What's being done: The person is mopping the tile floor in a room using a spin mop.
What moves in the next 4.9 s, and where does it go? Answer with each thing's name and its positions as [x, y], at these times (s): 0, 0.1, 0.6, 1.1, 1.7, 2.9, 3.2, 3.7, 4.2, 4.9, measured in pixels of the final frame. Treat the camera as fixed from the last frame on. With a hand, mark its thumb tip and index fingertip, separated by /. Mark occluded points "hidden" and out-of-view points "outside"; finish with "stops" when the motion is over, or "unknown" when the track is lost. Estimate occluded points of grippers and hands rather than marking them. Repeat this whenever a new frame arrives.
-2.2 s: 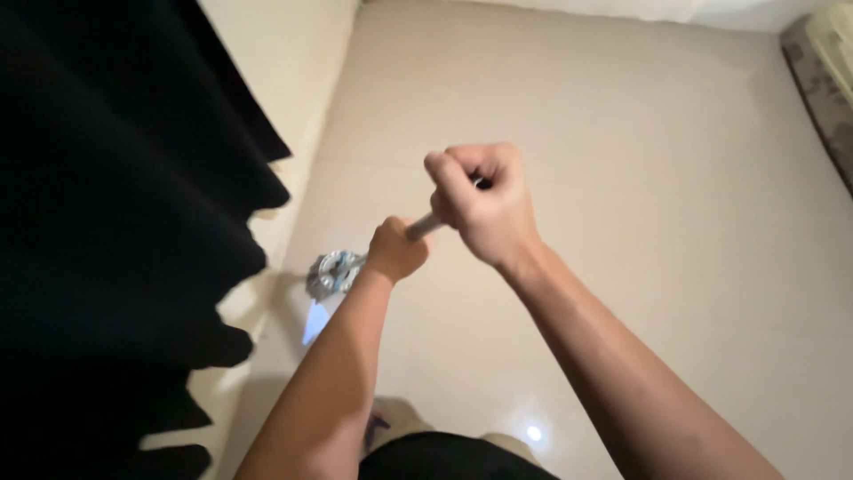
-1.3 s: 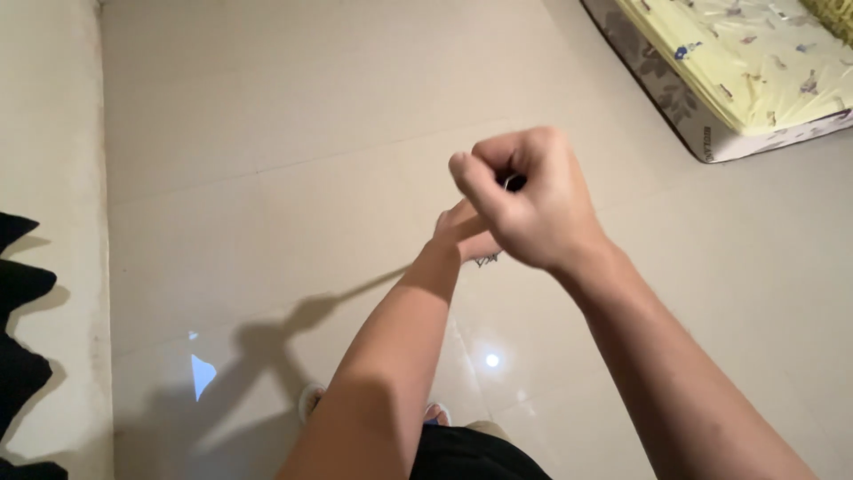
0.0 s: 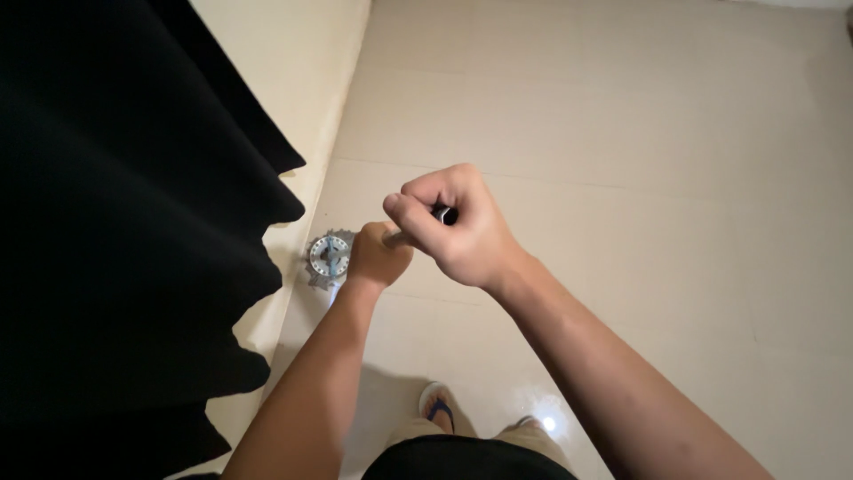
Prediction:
spin mop with metal handle: [393, 240] [396, 242] [548, 237] [731, 276] outside [524, 205] [532, 211] [744, 226] outside outside
left hand: [410, 232]/[406, 247] [413, 233]/[410, 244] [551, 235]/[537, 253] [741, 262]/[694, 290] outside/[848, 339] [524, 217]/[504, 217] [545, 212]/[533, 206] [744, 238]/[728, 234] outside outside/[848, 231]
right hand: [393, 202]/[434, 241] [400, 198]/[436, 240] [604, 147]/[651, 207] [849, 222]/outside outside [587, 145]/[606, 196] [606, 141]/[632, 193] outside outside outside

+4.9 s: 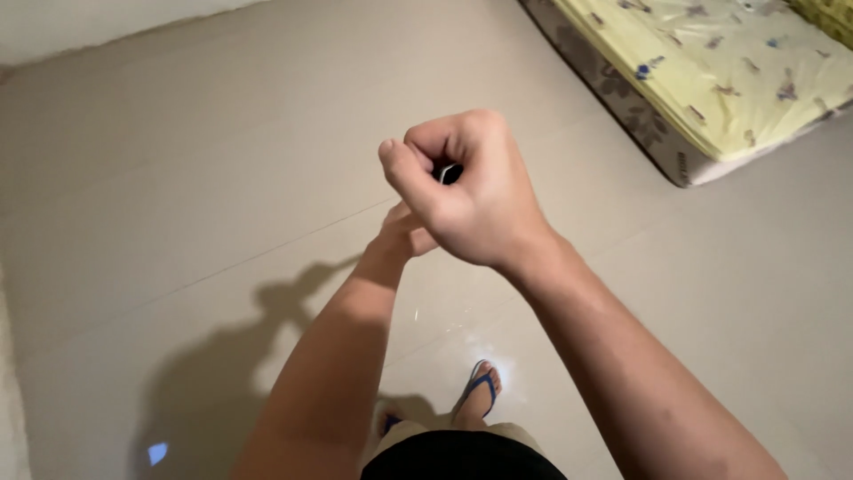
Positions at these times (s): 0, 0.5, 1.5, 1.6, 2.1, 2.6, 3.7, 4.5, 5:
spin mop with metal handle: [446, 176] [295, 238] [509, 222] [542, 224] [535, 295] [362, 262] [452, 231] [579, 209] [658, 198]
left hand: [440, 140]/[438, 169] [327, 230]/[322, 243] [514, 224]/[508, 224] [540, 229]/[535, 231] [572, 201]/[590, 216] [388, 265]/[380, 271] [462, 250]/[447, 253] [573, 235]/[563, 237] [641, 234]/[626, 235]
right hand: [390, 148]/[440, 198] [253, 183]/[314, 233] [555, 140]/[588, 200] [599, 145]/[628, 207] [525, 197]/[587, 250] [291, 202]/[372, 246] [470, 152]/[521, 205] [651, 114]/[681, 176] [771, 92]/[789, 157]

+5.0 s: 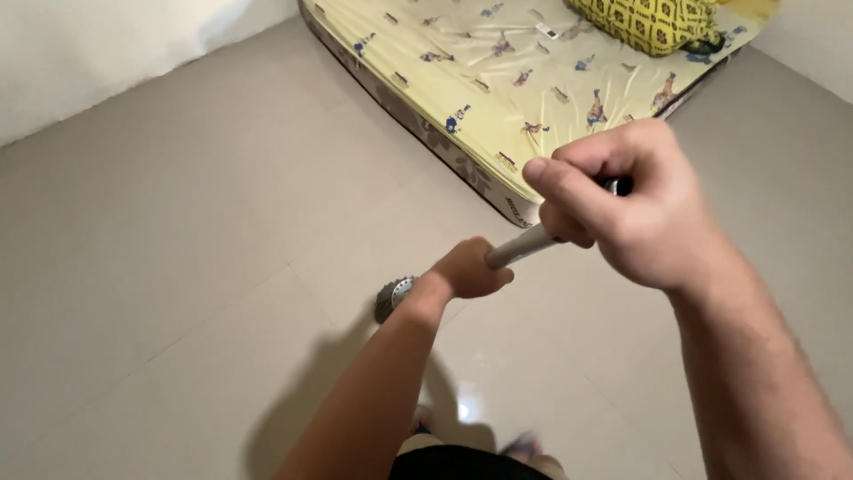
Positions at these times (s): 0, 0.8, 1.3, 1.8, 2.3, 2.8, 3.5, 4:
spin mop with metal handle: [497, 257] [635, 189] [652, 149] [576, 136] [503, 149] [434, 238] [511, 168] [563, 146]
left hand: [507, 275]/[495, 277] [620, 197]/[616, 190] [621, 178]/[608, 181] [548, 169]/[549, 166] [478, 170]/[471, 171] [426, 238]/[411, 264] [482, 175]/[473, 184] [542, 155]/[532, 143]
right hand: [536, 168]/[577, 235] [709, 117]/[728, 161] [735, 67]/[766, 102] [661, 87]/[670, 110] [579, 80]/[600, 111] [485, 149]/[531, 162] [586, 51]/[622, 78] [602, 69]/[661, 82]

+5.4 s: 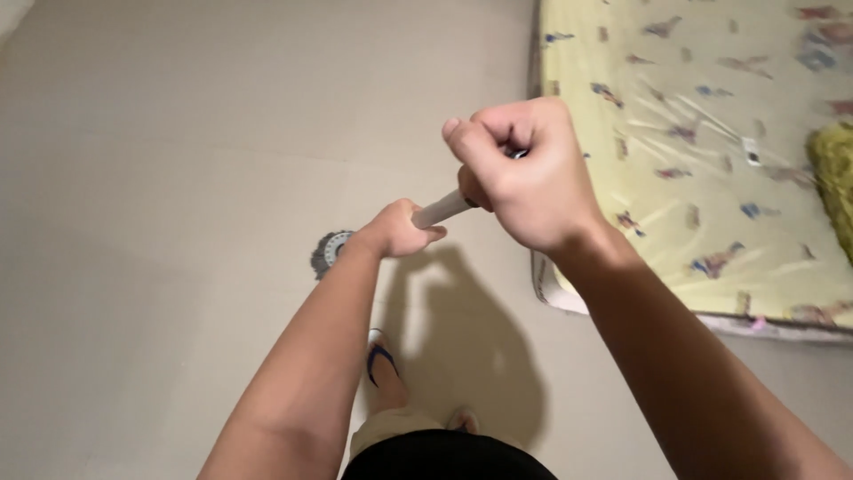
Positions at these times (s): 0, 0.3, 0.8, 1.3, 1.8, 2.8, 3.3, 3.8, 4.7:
spin mop with metal handle: [422, 219] [533, 236] [599, 289] [495, 326] [344, 272] [373, 175] [406, 117] [491, 91] [294, 54]
left hand: [441, 235]/[428, 234] [535, 249]/[522, 245] [650, 278]/[642, 287] [385, 208]/[433, 250] [391, 206]/[392, 178] [373, 201]/[362, 203] [420, 150]/[407, 154] [518, 130]/[511, 137] [314, 55]/[332, 71]
right hand: [453, 123]/[485, 189] [594, 150]/[614, 218] [626, 209]/[675, 269] [388, 221]/[478, 263] [252, 202]/[344, 233] [387, 101]/[430, 132] outside/[446, 44] outside/[485, 28] outside/[232, 15]

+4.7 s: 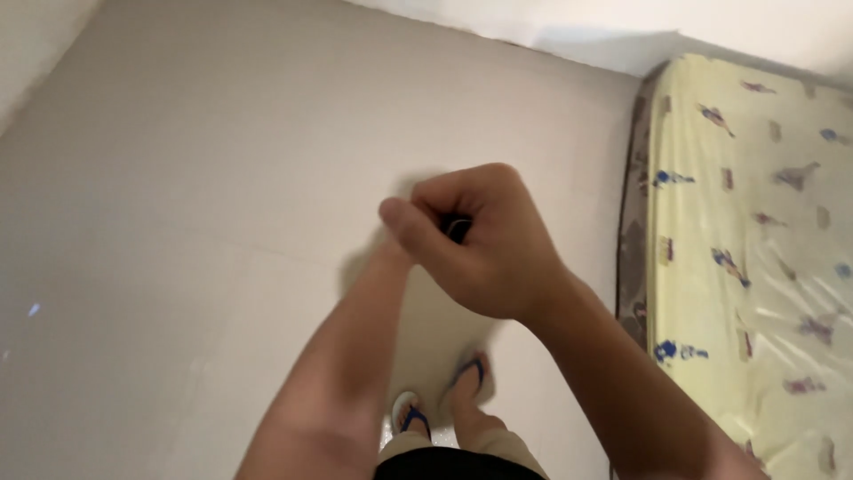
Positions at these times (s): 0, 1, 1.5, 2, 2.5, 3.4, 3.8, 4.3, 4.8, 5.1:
spin mop with metal handle: [456, 228] [296, 232] [479, 187] [472, 236] [386, 195] [521, 289] [470, 362] [314, 238] [301, 274] [420, 291]
left hand: [453, 189]/[465, 203] [314, 242]/[314, 235] [487, 195]/[484, 199] [500, 209]/[500, 208] [398, 204]/[397, 197] [525, 291]/[511, 280] [536, 232]/[543, 243] [342, 194]/[336, 209] [333, 276]/[329, 272] [444, 284]/[435, 284]
right hand: [393, 211]/[436, 258] [273, 147]/[324, 190] [488, 88]/[510, 154] [444, 104]/[497, 172] [378, 147]/[419, 205] [549, 209]/[623, 314] [366, 256]/[458, 325] [163, 240]/[225, 297] [294, 177]/[343, 243] [493, 223]/[539, 314]

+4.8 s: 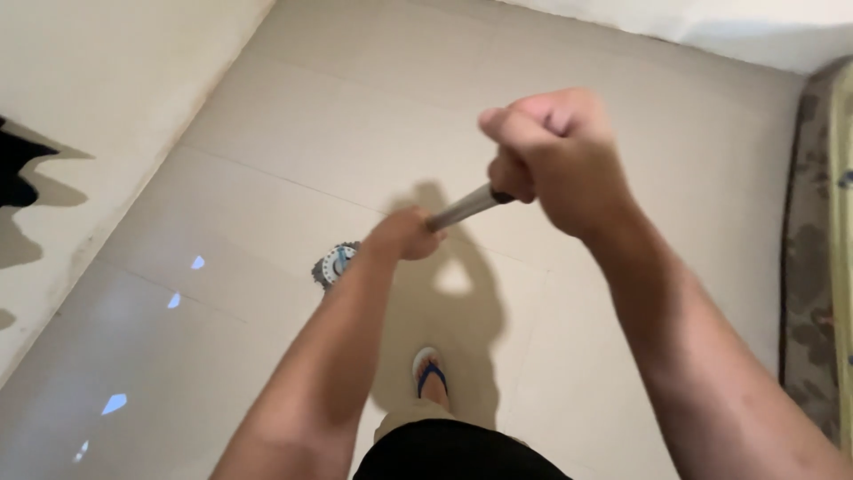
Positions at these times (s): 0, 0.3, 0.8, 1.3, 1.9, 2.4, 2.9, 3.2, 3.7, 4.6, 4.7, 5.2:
spin mop with metal handle: [439, 223] [554, 235] [768, 316] [633, 335] [421, 244] [436, 280] [713, 330] [778, 418] [618, 395] [444, 310] [493, 319] [745, 393]
left hand: [442, 236]/[436, 234] [552, 241]/[540, 244] [741, 312]/[722, 313] [652, 300]/[663, 298] [441, 248]/[433, 251] [453, 281]/[441, 287] [676, 321]/[655, 321] [763, 385]/[787, 379] [639, 329]/[653, 322] [456, 306]/[444, 300] [495, 315]/[482, 308] [697, 375]/[674, 371]
right hand: [493, 117]/[539, 169] [689, 142]/[731, 218] outside [717, 245]/[817, 336] [408, 194]/[483, 249] [440, 229]/[506, 290] outside outside [663, 321]/[757, 428] [462, 274]/[517, 351] [549, 284]/[600, 365] outside

